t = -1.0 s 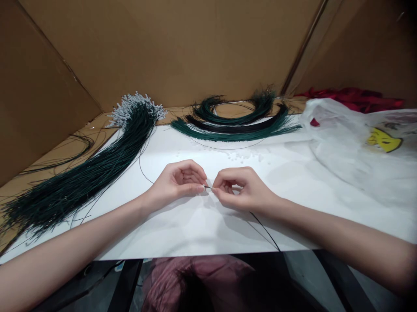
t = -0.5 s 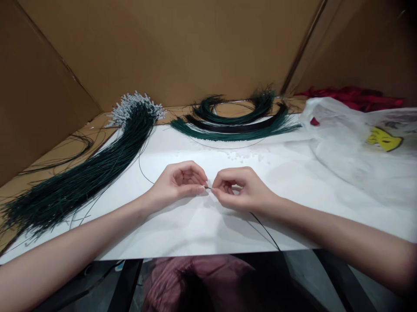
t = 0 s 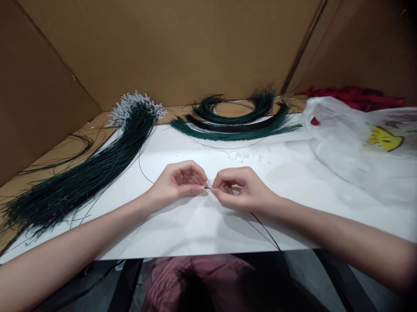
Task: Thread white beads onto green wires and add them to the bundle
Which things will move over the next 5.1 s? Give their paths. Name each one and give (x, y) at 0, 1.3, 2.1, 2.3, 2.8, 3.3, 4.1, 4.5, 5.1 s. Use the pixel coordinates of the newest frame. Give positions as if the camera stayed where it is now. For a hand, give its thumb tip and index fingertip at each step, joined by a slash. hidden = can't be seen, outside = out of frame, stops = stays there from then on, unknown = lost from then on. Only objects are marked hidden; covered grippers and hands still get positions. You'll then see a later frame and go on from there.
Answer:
left hand: (207, 192)/(205, 181) (209, 193)/(206, 183) (207, 191)/(204, 180) (207, 191)/(204, 180) (207, 189)/(204, 180) (206, 191)/(204, 182) (207, 190)/(205, 186) (206, 190)/(206, 189) (208, 190)/(205, 185)

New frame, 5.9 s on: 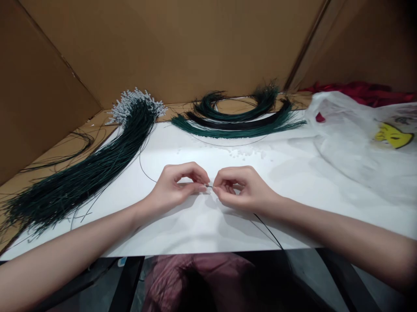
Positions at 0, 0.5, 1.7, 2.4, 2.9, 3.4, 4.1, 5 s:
left hand: (207, 187)/(207, 184) (206, 185)/(207, 182) (207, 188)/(210, 183) (208, 190)/(211, 183) (211, 189)/(210, 176) (208, 185)/(207, 176) (206, 186)/(210, 178) (207, 189)/(212, 181)
right hand: (219, 192)/(220, 197) (220, 191)/(221, 194) (219, 193)/(220, 198) (220, 193)/(221, 198) (220, 191)/(220, 196) (216, 187)/(214, 190) (219, 189)/(218, 194) (220, 189)/(218, 195)

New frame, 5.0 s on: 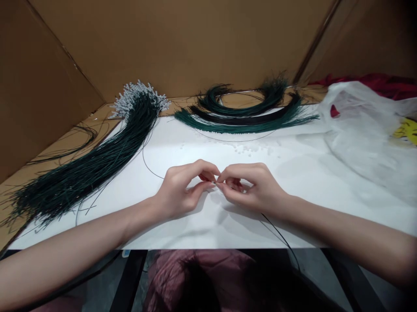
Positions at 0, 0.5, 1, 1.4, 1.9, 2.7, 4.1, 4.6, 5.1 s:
left hand: (212, 185)/(218, 177) (213, 181)/(214, 169) (213, 183)/(214, 170) (215, 182)/(213, 168) (214, 183)/(214, 169) (214, 181)/(214, 169) (215, 178)/(214, 166) (208, 149)/(208, 143) (207, 141)/(205, 143)
right hand: (225, 186)/(223, 192) (218, 183)/(224, 183) (223, 184)/(222, 186) (225, 183)/(224, 186) (225, 183)/(224, 187) (221, 180)/(222, 183) (217, 181)/(221, 187) (217, 178)/(220, 184) (219, 177)/(222, 181)

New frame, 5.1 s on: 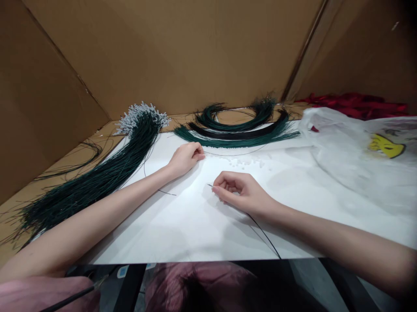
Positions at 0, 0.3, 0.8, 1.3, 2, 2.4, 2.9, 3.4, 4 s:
small white bead: hidden (206, 182) (208, 187) (210, 192) (209, 192) (210, 192) stops
left hand: (204, 156)/(202, 157) (209, 181)/(204, 178) (209, 191)/(206, 181) (209, 194)/(208, 184) (210, 194)/(208, 185) (210, 195)/(208, 183) (211, 197)/(208, 184) (211, 198)/(209, 184) (212, 200)/(210, 185)
right hand: (213, 190)/(216, 193) (213, 190)/(217, 192) (214, 195)/(219, 198) (214, 198)/(219, 201) stops

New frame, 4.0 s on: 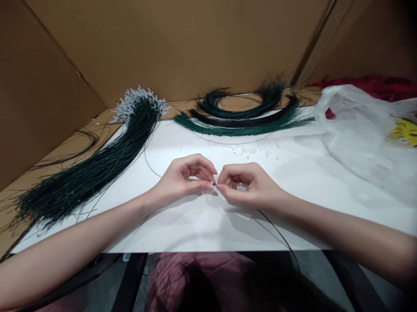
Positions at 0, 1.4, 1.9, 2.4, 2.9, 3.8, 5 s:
left hand: (214, 190)/(212, 174) (216, 190)/(214, 176) (217, 190)/(214, 176) (216, 185)/(214, 173) (217, 184)/(215, 176) (216, 183)/(215, 180) (216, 179)/(214, 179)

